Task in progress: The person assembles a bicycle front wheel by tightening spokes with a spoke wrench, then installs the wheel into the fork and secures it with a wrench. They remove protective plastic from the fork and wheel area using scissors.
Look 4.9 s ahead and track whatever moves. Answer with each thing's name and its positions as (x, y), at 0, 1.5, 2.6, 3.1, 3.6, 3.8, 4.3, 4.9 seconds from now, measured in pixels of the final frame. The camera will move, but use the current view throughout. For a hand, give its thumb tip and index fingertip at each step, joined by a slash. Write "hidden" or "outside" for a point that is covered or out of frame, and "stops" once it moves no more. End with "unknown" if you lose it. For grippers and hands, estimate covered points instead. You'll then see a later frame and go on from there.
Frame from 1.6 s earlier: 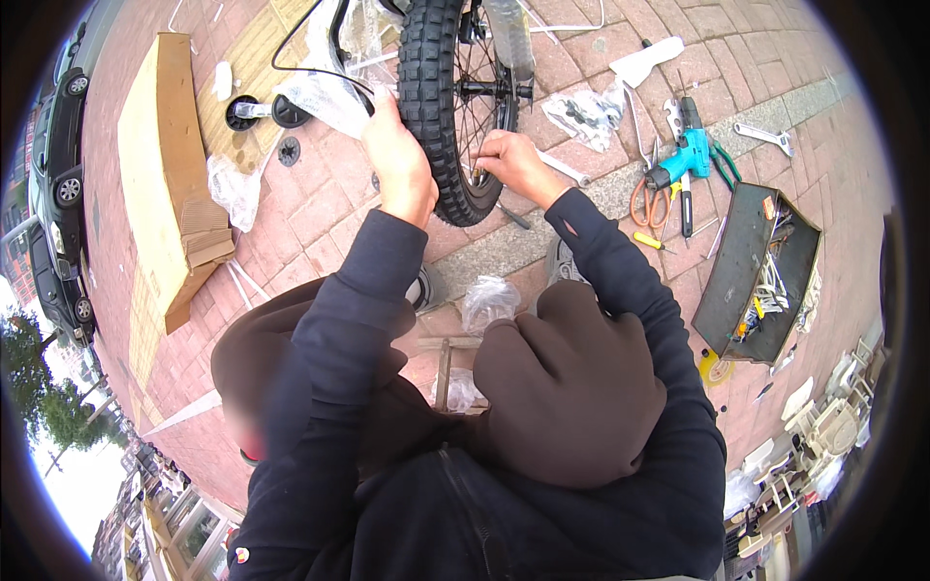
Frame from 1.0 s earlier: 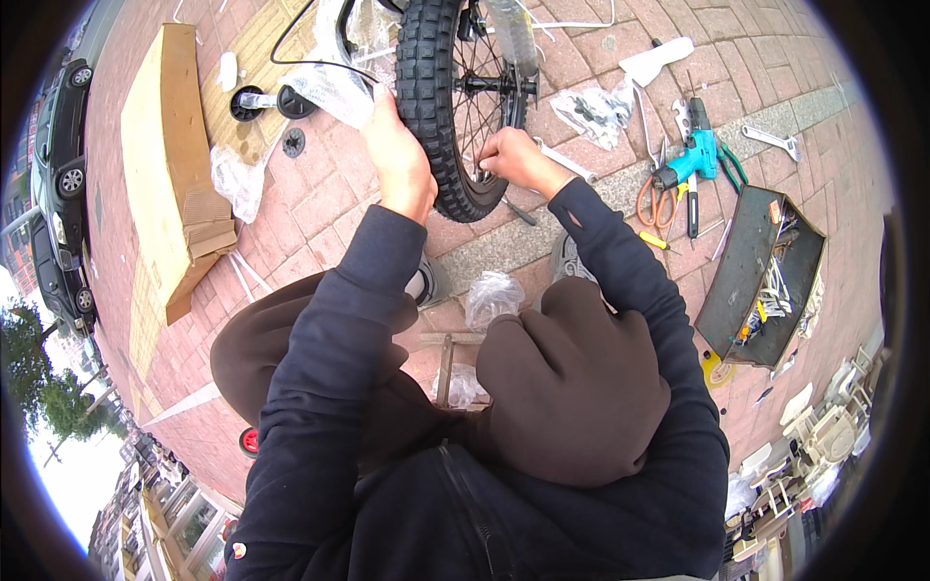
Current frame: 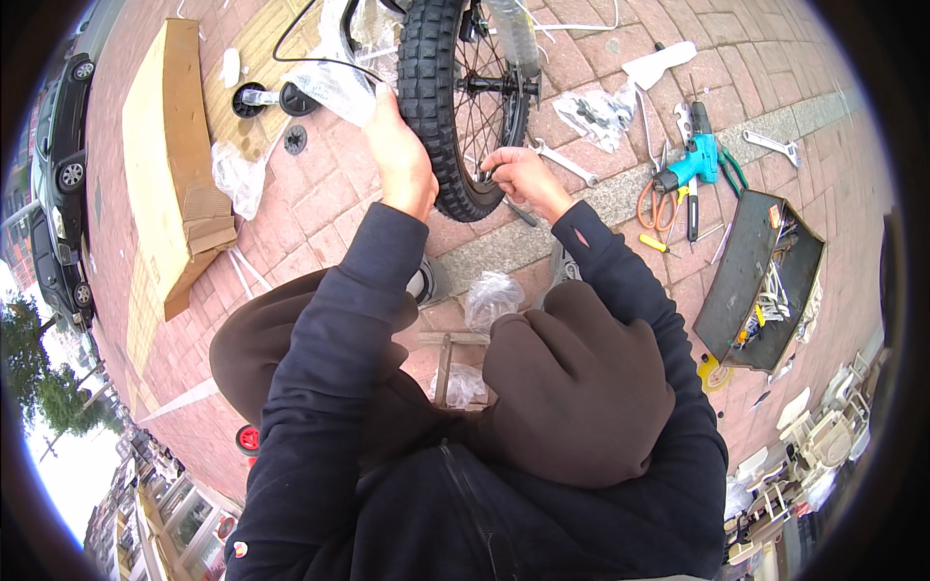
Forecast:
blue children's bicycle: (456, 70) (473, 49) (471, 54) (467, 46) outside (455, 0) (468, 35) (439, 23)
silver combination wrench: (567, 163) (567, 163) (567, 163) (568, 163) (632, 197) stops
left hand: (380, 89)/(414, 90) (393, 82)/(425, 73) (391, 80)/(426, 76) (394, 83)/(427, 81) (413, 99)/(442, 110) (453, 132)/(479, 133) (503, 227)/(510, 211) outside
right hand: (499, 173)/(485, 167) (493, 168)/(480, 168) (526, 221)/(526, 220) (588, 178)/(590, 176) (752, 151)/(754, 111) (660, 138)/(654, 78) (461, 169)/(488, 130) (466, 172)/(479, 135)

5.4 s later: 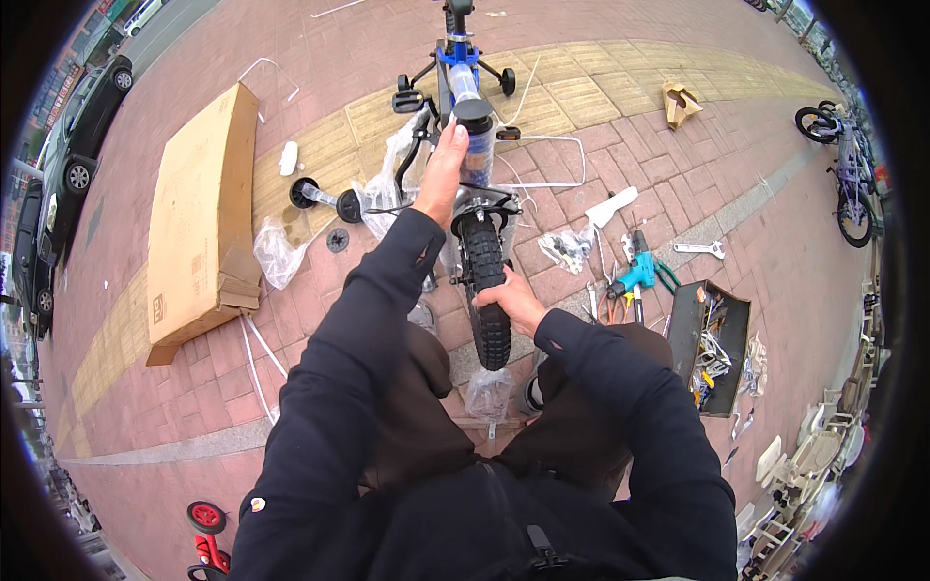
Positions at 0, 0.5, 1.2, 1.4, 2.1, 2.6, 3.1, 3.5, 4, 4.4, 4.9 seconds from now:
blue children's bicycle: (477, 196) (485, 197) (484, 177) (481, 183) (487, 187) (477, 199) (461, 210) (471, 145) (466, 221) (478, 226) (460, 222)
plastic-wrapped handlebar: (395, 174) (395, 174) (395, 174) (395, 174) (395, 209) (357, 275) (377, 267) stops
left hand: (459, 125)/(463, 117) (386, 143)/(403, 153) (324, 155)/(333, 153) (355, 181)/(354, 183) (366, 218)/(369, 220) (306, 276)/(306, 267) (472, 186)/(446, 127) (484, 92)/(465, 56) (468, 162)/(443, 115) (474, 148)/(440, 100) (438, 248)/(443, 256)
right hand: (475, 299)/(480, 274) (488, 303)/(489, 276) (491, 266)/(495, 258) (489, 277)/(489, 269) (482, 287)/(487, 277) (480, 317)/(484, 287) (455, 326)/(463, 300) (456, 237)/(461, 237) (451, 325)/(462, 311) (462, 306)/(469, 297) (488, 285)/(489, 280)

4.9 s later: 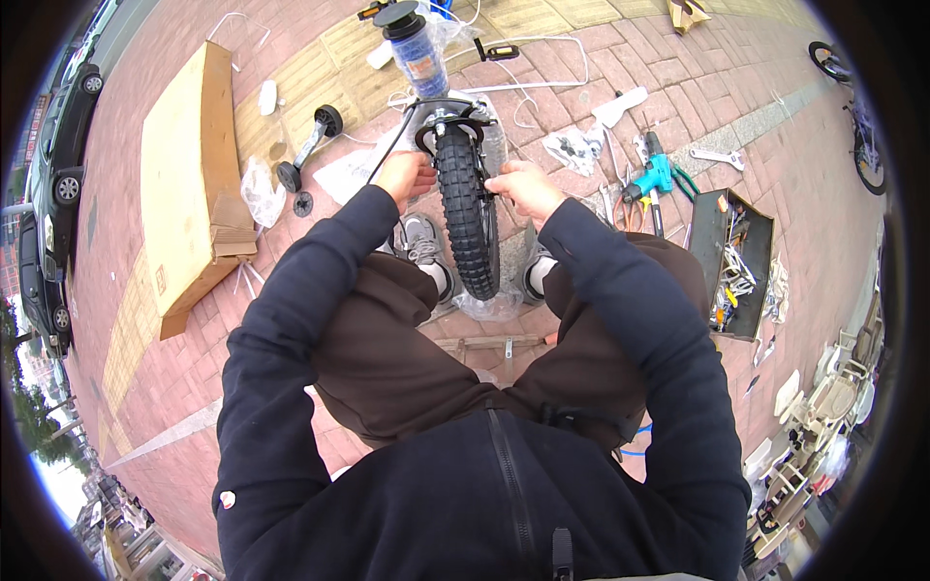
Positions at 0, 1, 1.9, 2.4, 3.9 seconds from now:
blue children's bicycle: (450, 123) (452, 127) (491, 113) (471, 112) (401, 108)
left hand: (430, 154)/(436, 162) (452, 164)/(436, 144) (491, 155)/(493, 142) (502, 156)/(481, 148) (385, 160)/(372, 139)
right hand: (488, 187)/(490, 183) (509, 165)/(524, 156) (523, 186)/(520, 158) (480, 194)/(484, 160) (616, 253)/(618, 254)

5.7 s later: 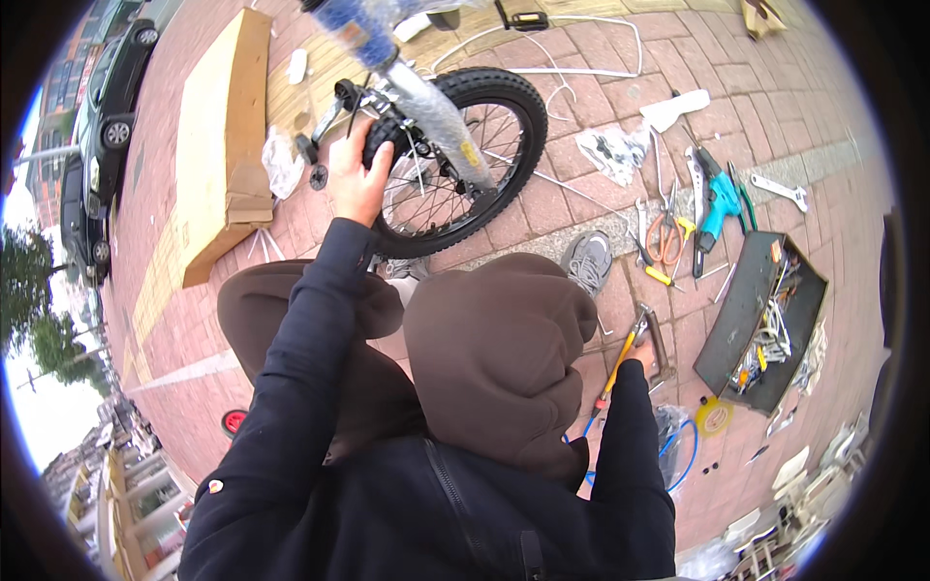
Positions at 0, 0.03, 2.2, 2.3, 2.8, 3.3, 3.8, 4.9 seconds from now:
blue children's bicycle: (414, 105) (415, 101) (380, 108) (380, 108) (445, 90) (454, 87) (444, 89) (452, 89)
silver combination wrench: (641, 229) (641, 229) (609, 45) (590, 58) (562, 79) (550, 121) (523, 112) (528, 141)
left hand: (388, 149)/(370, 124) (385, 148)/(369, 124) (68, 326)/(48, 179) (253, 130)/(275, 107) (449, 151)/(435, 134) (450, 137)/(446, 119) stops
right hand: (630, 342)/(638, 341) (631, 342)/(639, 341) (538, 59)/(531, 41) (518, 67)/(511, 54) (490, 77)/(483, 92) (501, 128)/(505, 114) (467, 105)/(467, 105) (473, 151)/(477, 150)

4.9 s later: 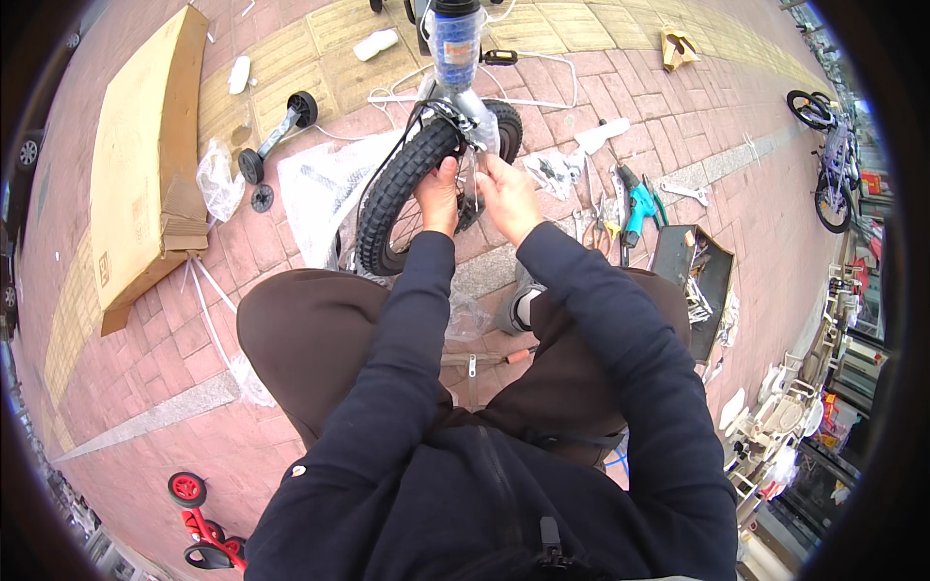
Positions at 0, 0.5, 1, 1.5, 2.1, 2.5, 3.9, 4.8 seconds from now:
silver combination wrench: (484, 163) (506, 156) (500, 156) (510, 154) (492, 133) (495, 134) (494, 134) (500, 159)
right hand: (477, 172)/(479, 171) (518, 167)/(521, 167) (513, 169)/(511, 167) (492, 161)/(494, 160) (469, 132)/(487, 143) (476, 136)/(482, 143) (474, 136)/(480, 143) (481, 171)/(482, 177)

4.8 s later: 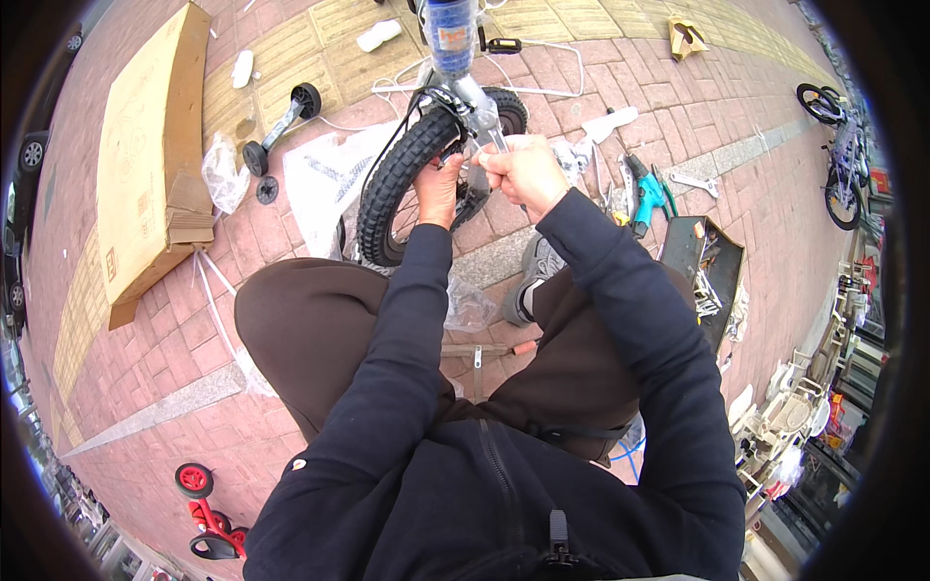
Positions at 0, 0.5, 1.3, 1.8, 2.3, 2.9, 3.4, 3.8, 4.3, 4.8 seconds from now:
blue children's bicycle: (450, 102) (453, 101) (466, 103) (488, 90) (519, 81) (488, 69) (480, 75) stops
silver combination wrench: (501, 147) (503, 146) (509, 143) (569, 129) (601, 111) (534, 115) (514, 121) (513, 127) (530, 112) (526, 103)
left hand: (464, 155)/(443, 135) (460, 151)/(443, 136) (472, 154)/(451, 133) (478, 187)/(462, 175) (565, 227)/(540, 192) (403, 168)/(389, 159) (464, 136)/(445, 122) (473, 129)/(450, 97) (435, 127)/(445, 104) (439, 129)/(445, 109)
right hand: (482, 159)/(483, 165) (488, 158)/(482, 158) (494, 155)/(493, 163) (555, 137)/(558, 145) (585, 114)/(583, 123) (515, 117)/(513, 124) (494, 126)/(490, 132) (494, 129)/(487, 136) (509, 113)/(510, 116) (505, 98)/(503, 105)

